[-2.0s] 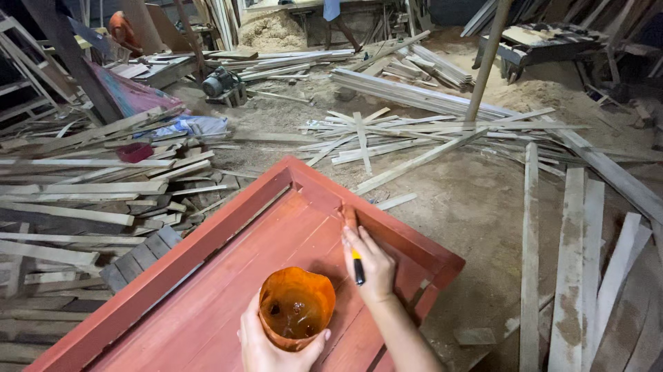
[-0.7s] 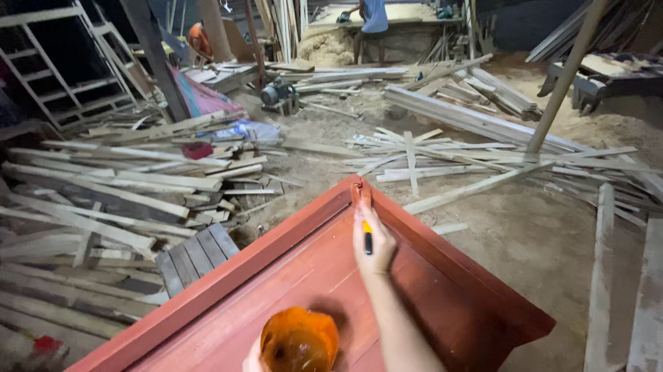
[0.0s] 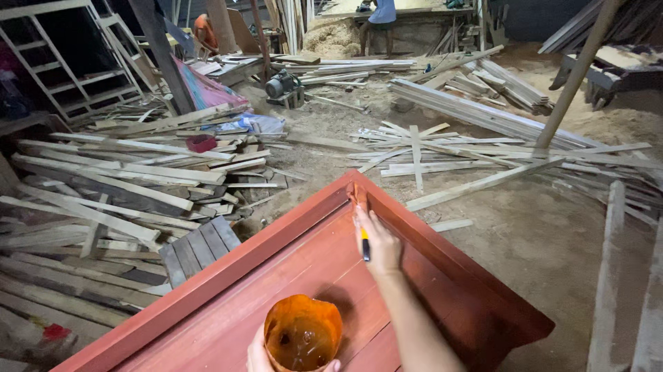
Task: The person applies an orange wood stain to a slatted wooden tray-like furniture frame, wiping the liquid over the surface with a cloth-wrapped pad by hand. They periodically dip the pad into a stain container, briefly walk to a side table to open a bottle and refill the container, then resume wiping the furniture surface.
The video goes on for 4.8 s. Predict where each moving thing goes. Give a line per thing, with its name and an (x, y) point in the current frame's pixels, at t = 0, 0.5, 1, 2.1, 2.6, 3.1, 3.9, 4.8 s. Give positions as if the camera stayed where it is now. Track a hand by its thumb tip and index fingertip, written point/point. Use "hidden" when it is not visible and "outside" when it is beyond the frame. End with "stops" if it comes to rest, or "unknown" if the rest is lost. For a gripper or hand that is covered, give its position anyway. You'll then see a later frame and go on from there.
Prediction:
orange-stained cut plastic bottle cup: (302, 334) (343, 318) (327, 332) (350, 316) (332, 313) (261, 352) outside outside
cloth-wrapped brush with yellow and black handle: (362, 224) (498, 366) (380, 239) (433, 211) (472, 249) (342, 218) (335, 220) (317, 223)
left hand: (336, 361)/(289, 305) (372, 348)/(315, 296) (360, 362)/(303, 306) (380, 345)/(323, 288) (363, 339)/(302, 291) (289, 357)/(230, 318) outside/(202, 338) outside/(171, 365)
right hand: (357, 219)/(358, 201) (469, 317)/(482, 295) (375, 235)/(376, 215) (422, 199)/(428, 199) (461, 238)/(462, 229) (334, 209)/(351, 195) (329, 218)/(328, 206) (307, 222)/(310, 209)

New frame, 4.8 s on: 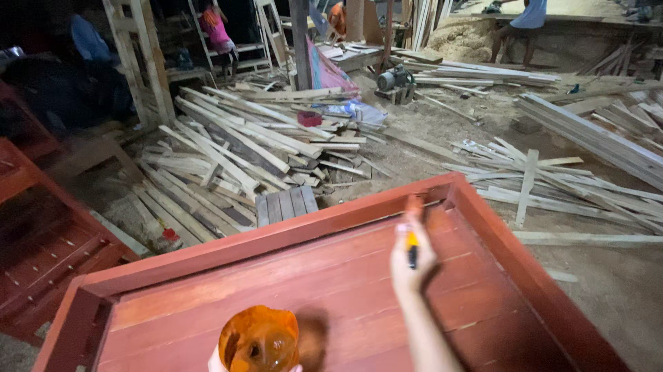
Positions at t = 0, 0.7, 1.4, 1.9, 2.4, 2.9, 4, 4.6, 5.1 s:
orange-stained cut plastic bottle cup: (259, 341) (186, 336) (216, 313) (195, 283) (191, 277) (106, 314) (78, 365) (112, 338) (166, 300)
cloth-wrapped brush with yellow and black handle: (412, 232) (250, 285) (426, 243) (278, 282) (424, 244) (218, 271) (231, 271) (206, 273) (398, 237)
left hand: (292, 358)/(258, 307) (225, 356)/(174, 312) (252, 332)/(189, 301) (234, 296)/(165, 274) (231, 288)/(169, 272) (163, 314)/(75, 316) (139, 354)/(41, 366) (166, 337)/(82, 337) (210, 308)/(139, 293)
right hand: (403, 228)/(410, 217) (239, 288)/(240, 270) (411, 234)/(419, 225) (272, 287)/(272, 277) (411, 236)/(417, 231) (210, 271)/(202, 262) (228, 273)/(226, 259) (206, 276)/(202, 263) (396, 232)/(405, 225)

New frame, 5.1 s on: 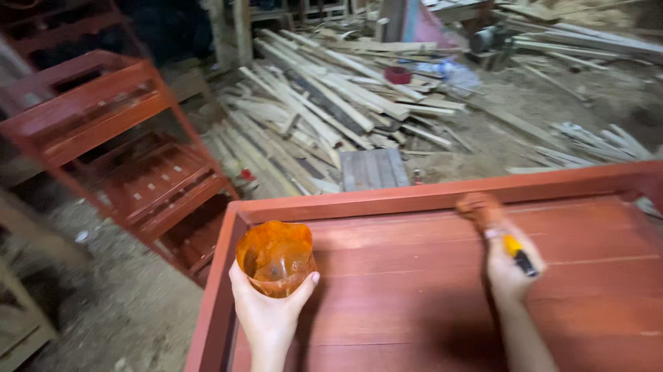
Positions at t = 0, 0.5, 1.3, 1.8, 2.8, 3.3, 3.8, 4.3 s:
orange-stained cut plastic bottle cup: (277, 258) (276, 263) (209, 289) (170, 327) (137, 359) (136, 357) outside outside
cloth-wrapped brush with yellow and black handle: (500, 235) (421, 233) (277, 232) (283, 234) (272, 276) (297, 262) outside (278, 251)
left hand: (315, 274)/(253, 247) (314, 284)/(251, 251) (254, 298)/(183, 281) (221, 329)/(142, 319) (192, 356)/(106, 357) (193, 353)/(104, 360) (165, 370)/outside outside
right hand: (499, 229)/(512, 224) (411, 233)/(418, 221) (270, 236)/(270, 222) (275, 240)/(273, 228) (265, 285)/(260, 274) (292, 275)/(288, 260) outside (275, 260)/(274, 248)

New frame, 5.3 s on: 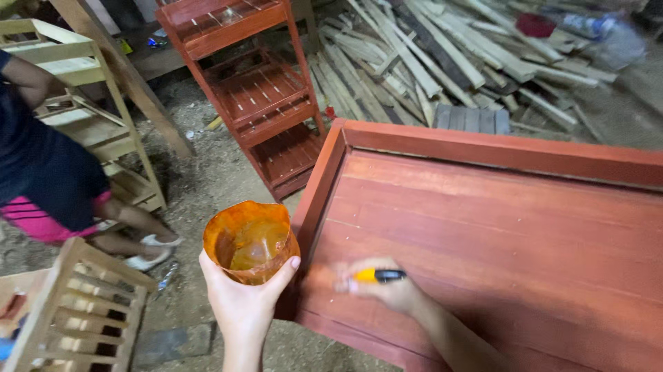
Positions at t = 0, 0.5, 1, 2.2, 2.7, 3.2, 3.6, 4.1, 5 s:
orange-stained cut plastic bottle cup: (251, 242) (256, 244) (264, 237) (411, 214) (433, 215) (452, 223) (462, 223) (455, 225) (465, 224)
cloth-wrapped brush with yellow and black handle: (354, 276) (392, 161) (389, 153) (562, 248) (599, 254) (500, 264) (489, 253) (486, 250) (493, 262)
left hand: (294, 257)/(225, 233) (300, 259)/(232, 234) (306, 256)/(238, 224) (432, 252)/(390, 191) (447, 252)/(395, 176) (455, 243)/(434, 182) (452, 236)/(459, 190) (438, 238)/(450, 193) (439, 239)/(469, 196)
right hand: (354, 288)/(348, 278) (390, 161)/(391, 148) (382, 156)/(385, 144) (569, 253)/(580, 239) (611, 267)/(620, 243) (495, 281)/(498, 259) (479, 259)/(482, 239) (475, 259)/(483, 237) (470, 271)/(484, 242)

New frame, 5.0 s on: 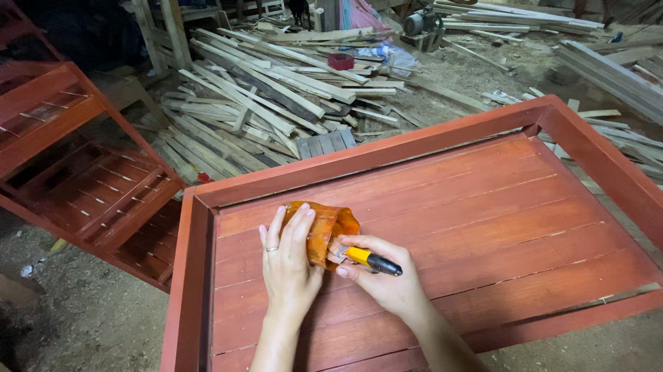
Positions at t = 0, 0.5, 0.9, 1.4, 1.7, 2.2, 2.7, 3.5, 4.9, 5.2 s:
orange-stained cut plastic bottle cup: (322, 235) (316, 233) (261, 257) (255, 288) (251, 292) (237, 305) (233, 308) (235, 308) (338, 258) (334, 258)
cloth-wrapped brush with yellow and black handle: (354, 254) (365, 247) (424, 209) (308, 212) (392, 205) (277, 230) (282, 242) (254, 238) (484, 194) (431, 205)
left hand: (312, 256)/(311, 212) (308, 259)/(298, 210) (289, 272)/(220, 249) (284, 302)/(214, 280) (281, 306)/(212, 286) (270, 316)/(193, 301) (268, 317)/(188, 304) (265, 322)/(184, 299) (365, 283)/(309, 240) (363, 278)/(308, 237)
right hand: (342, 270)/(342, 242) (364, 255)/(364, 237) (447, 210)/(429, 198) (301, 206)/(302, 197) (386, 206)/(388, 197) (281, 241)/(275, 232) (282, 261)/(275, 245) (254, 249)/(239, 241) (484, 208)/(473, 196) (428, 217)/(421, 208)

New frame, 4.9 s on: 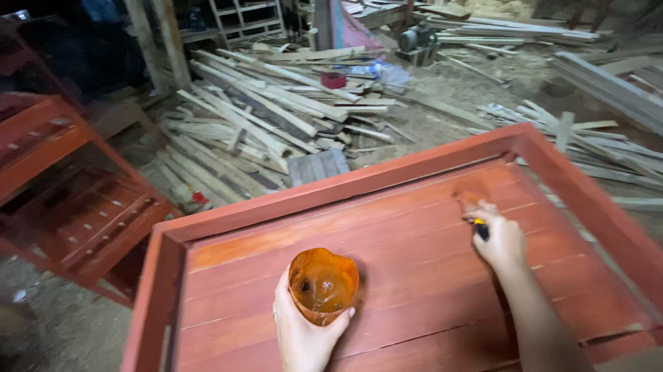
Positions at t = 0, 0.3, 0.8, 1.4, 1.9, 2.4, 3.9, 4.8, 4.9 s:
orange-stained cut plastic bottle cup: (323, 285) (319, 285) (337, 266) (371, 236) (370, 236) (369, 235) (291, 254) (281, 259) (279, 258)
cloth-wrapped brush with yellow and black handle: (474, 213) (421, 225) (386, 229) (440, 229) (426, 214) (456, 204) (334, 239) (346, 299) (329, 310)
left hand: (351, 310)/(293, 266) (350, 306)/(293, 264) (364, 287)/(309, 248) (398, 254)/(353, 224) (399, 256)/(355, 228) (397, 255)/(354, 226) (325, 262)/(271, 250) (314, 276)/(259, 246) (313, 277)/(257, 249)
right hand: (475, 228)/(464, 215) (419, 237)/(411, 228) (393, 249)/(382, 235) (446, 251)/(437, 238) (438, 230)/(428, 219) (457, 223)/(448, 208) (334, 257)/(328, 239) (346, 320)/(341, 309) (336, 318)/(330, 311)

